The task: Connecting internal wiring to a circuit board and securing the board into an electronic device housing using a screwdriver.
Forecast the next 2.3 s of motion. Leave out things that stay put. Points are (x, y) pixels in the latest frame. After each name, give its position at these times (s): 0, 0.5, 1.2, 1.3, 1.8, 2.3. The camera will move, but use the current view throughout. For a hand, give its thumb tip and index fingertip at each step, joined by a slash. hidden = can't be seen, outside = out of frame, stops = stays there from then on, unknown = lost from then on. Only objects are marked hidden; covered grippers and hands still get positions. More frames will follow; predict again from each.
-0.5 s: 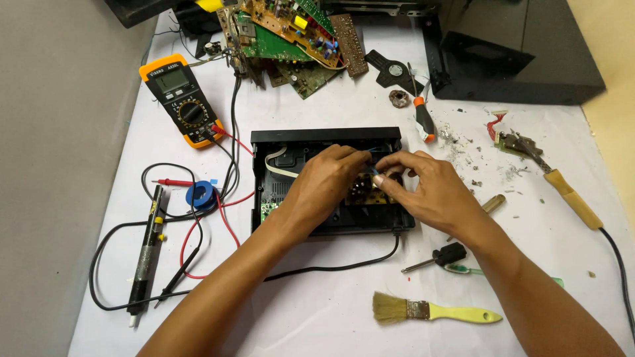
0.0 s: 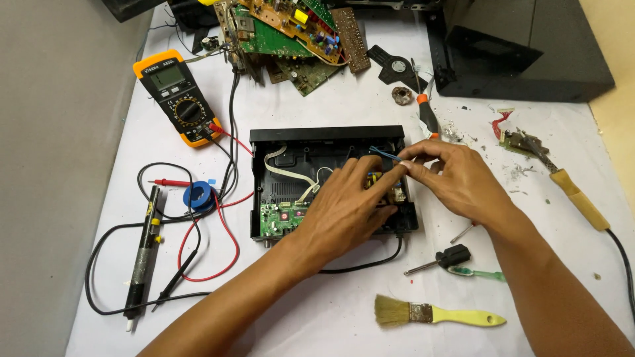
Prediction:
blue wires with connector: (387, 156) (389, 167) (383, 176) stops
left hand: (390, 210)/(403, 169) (381, 198)/(374, 197) (385, 204)/(371, 209) (384, 203)/(372, 208) stops
right hand: (404, 164)/(400, 159) (415, 185)/(405, 175) (413, 200)/(404, 192) (410, 201)/(402, 193) stops

